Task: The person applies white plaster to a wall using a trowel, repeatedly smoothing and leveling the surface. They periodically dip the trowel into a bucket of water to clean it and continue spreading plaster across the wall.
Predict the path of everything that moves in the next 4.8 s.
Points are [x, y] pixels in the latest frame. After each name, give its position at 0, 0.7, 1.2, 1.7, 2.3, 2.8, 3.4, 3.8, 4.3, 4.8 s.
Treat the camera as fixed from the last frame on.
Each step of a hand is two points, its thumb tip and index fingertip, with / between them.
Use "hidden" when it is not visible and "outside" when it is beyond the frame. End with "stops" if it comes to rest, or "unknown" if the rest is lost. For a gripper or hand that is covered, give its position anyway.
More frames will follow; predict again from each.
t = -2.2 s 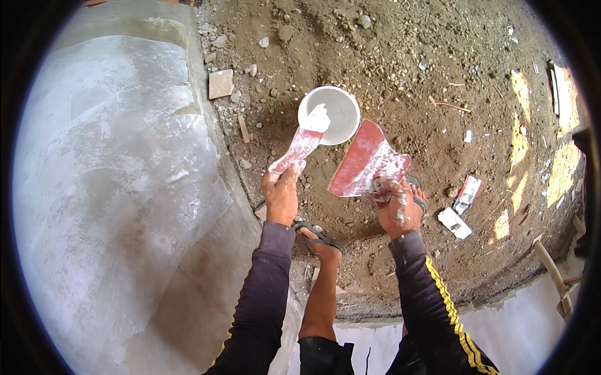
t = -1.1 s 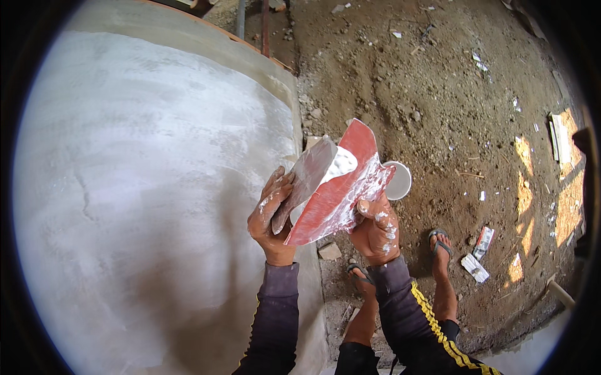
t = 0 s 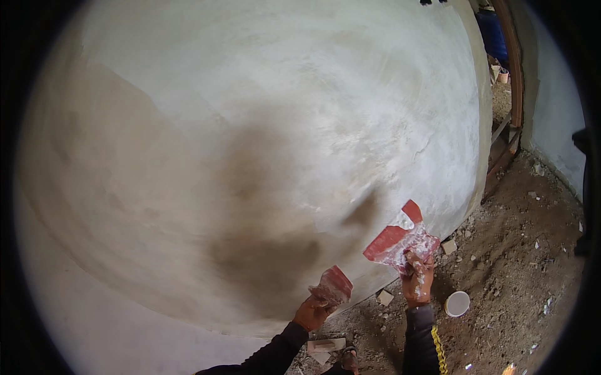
narrow red plastic scraper: [332, 287] outside outside outside outside hidden hidden hidden hidden hidden
left hand: [324, 302]/[326, 288] outside outside outside outside unknown

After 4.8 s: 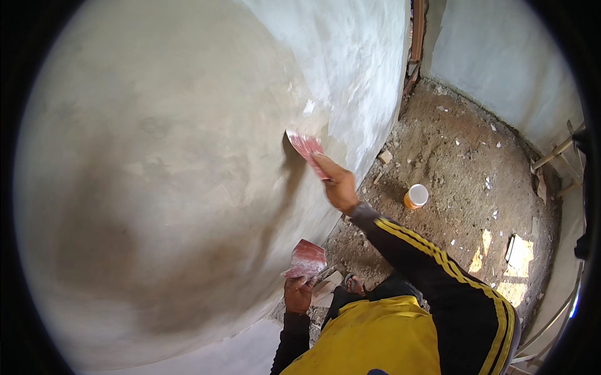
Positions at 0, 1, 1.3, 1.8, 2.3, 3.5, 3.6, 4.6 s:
narrow red plastic scraper: [306, 262] [275, 257] [291, 238] [313, 226] [313, 224] [286, 225] [285, 224] [246, 241]
wide red plastic scraper: [308, 152] [314, 268] [344, 271] [325, 273] [316, 271] [286, 262] [287, 260] [261, 239]
small orange and white bucket: [416, 196] [416, 196] [416, 196] [416, 196] [416, 196] [304, 221] [303, 221] [261, 245]
left hand: [303, 281]/[298, 268] [264, 263]/[266, 258] [279, 240]/[283, 237] [305, 225]/[309, 224] [306, 225]/[308, 223] [279, 223]/[282, 222] [279, 223]/[281, 222] [241, 239]/[242, 238]
right hand: [321, 169]/[318, 151] [316, 270]/[317, 270] [342, 277]/[345, 276] [325, 279]/[325, 277] [313, 277]/[313, 275] [282, 265]/[284, 265] [284, 262]/[286, 261] [262, 243]/[263, 241]

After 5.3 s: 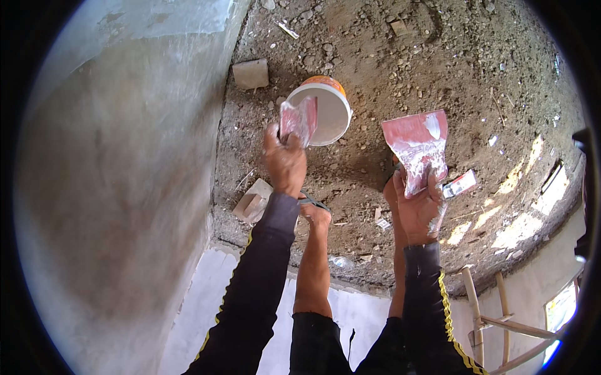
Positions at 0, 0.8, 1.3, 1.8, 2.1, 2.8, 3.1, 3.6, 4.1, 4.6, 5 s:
narrow red plastic scraper: [299, 122] [258, 117] [251, 128] [221, 155] [201, 172] [133, 200] [121, 201] [146, 232] [164, 243] [161, 239] [158, 238]
wide red plastic scraper: [418, 148] [333, 152] [311, 153] [292, 164] [259, 172] [160, 197] [140, 205] [172, 116] [176, 80] [184, 78] [106, 90]
left hand: [293, 135]/[283, 125] [257, 124]/[252, 114] [240, 131]/[244, 118] [213, 167]/[215, 155] [198, 182]/[198, 171] [136, 221]/[123, 214] [122, 223]/[113, 212] [153, 249]/[145, 232] [168, 257]/[163, 240] [164, 253]/[160, 236] [162, 255]/[158, 236]
right hand: [434, 174]/[427, 159] [350, 181]/[349, 165] [326, 180]/[323, 167] [307, 186]/[315, 171] [274, 182]/[277, 166] [171, 220]/[171, 195] [155, 228]/[153, 200] [179, 122]/[182, 109] [182, 77]/[182, 74] [188, 74]/[189, 69] [105, 100]/[106, 87]

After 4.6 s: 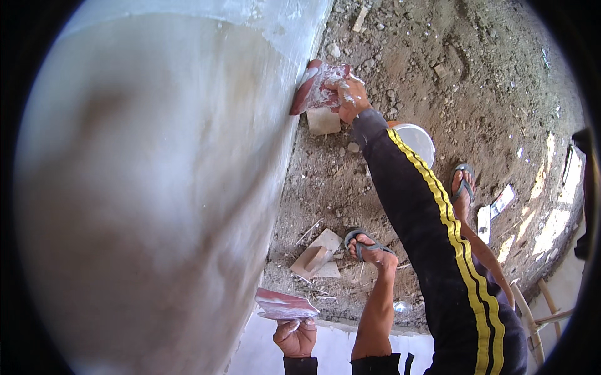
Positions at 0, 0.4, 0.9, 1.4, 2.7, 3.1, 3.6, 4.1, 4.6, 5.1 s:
narrow red plastic scraper: [285, 306] [292, 304] [291, 306] [292, 302] [295, 298] [290, 312] [269, 339] [261, 353] [259, 361] outside
wide red plastic scraper: [318, 88] [306, 18] [324, 113] [319, 89] [327, 41] [285, 17] [260, 85] [157, 148] [79, 66] hidden
left hand: [294, 326]/[282, 302] [301, 328]/[290, 301] [299, 327]/[286, 303] [300, 320]/[286, 297] [303, 319]/[290, 293] [298, 334]/[283, 305] [279, 360]/[262, 333] [274, 373]/[256, 346] outside/[251, 358] outside/[235, 373]
right hand: [327, 82]/[326, 78] [304, 28]/[300, 17] [333, 103]/[331, 101] [329, 91]/[324, 85] [332, 37]/[332, 34] [288, 37]/[280, 24] [279, 78]/[270, 70] [198, 213]/[152, 188] [83, 30]/[113, 9] unknown

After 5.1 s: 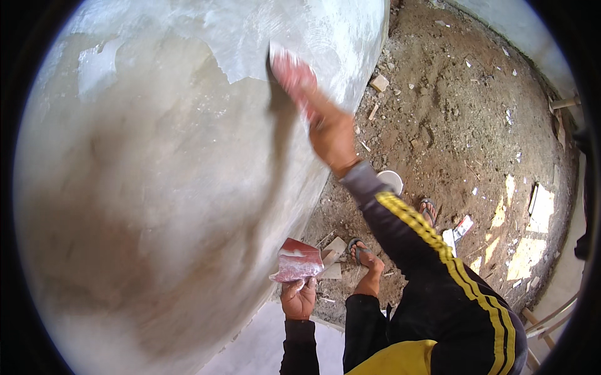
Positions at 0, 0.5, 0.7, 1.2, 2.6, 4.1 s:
narrow red plastic scraper: [299, 262] [289, 236] [299, 224] [302, 243] [363, 212] [375, 193]
wide red plastic scraper: [294, 80] [363, 199] [349, 226] [356, 203] [418, 222] [410, 210]
left hand: [301, 283]/[290, 264] [292, 264]/[280, 248] [298, 253]/[291, 238] [309, 251]/[310, 239] [357, 223]/[353, 216] [370, 203]/[366, 196]
right hand: [314, 114]/[303, 88] [378, 206]/[376, 199] [366, 227]/[363, 218] [377, 204]/[375, 198] [429, 227]/[429, 220] [419, 218]/[419, 211]

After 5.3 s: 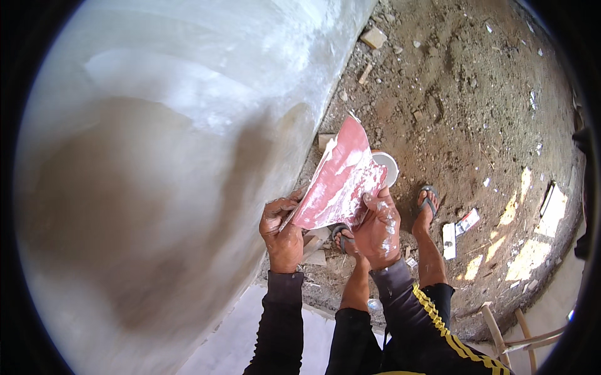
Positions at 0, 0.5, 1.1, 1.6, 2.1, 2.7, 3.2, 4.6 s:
narrow red plastic scraper: [302, 195] [267, 262] [277, 286] [275, 288] [267, 301] [352, 221] [373, 203] [376, 220]
wide red plastic scraper: [340, 180] [183, 137] [133, 209] [172, 241] [84, 309] [352, 245] [341, 213] [352, 205]
left hand: [298, 214]/[290, 205] [266, 272]/[261, 265] [275, 304]/[271, 296] [274, 306]/[268, 296] [276, 301]/[268, 289] [330, 247]/[329, 237] [356, 250]/[366, 234] [344, 225]/[351, 216]
right hand: [369, 197]/[370, 172] [230, 209]/[206, 182] [195, 251]/[162, 235] [221, 259]/[190, 247] [173, 331]/[137, 328] [368, 259]/[364, 243] [385, 232]/[371, 232] [383, 250]/[383, 240]

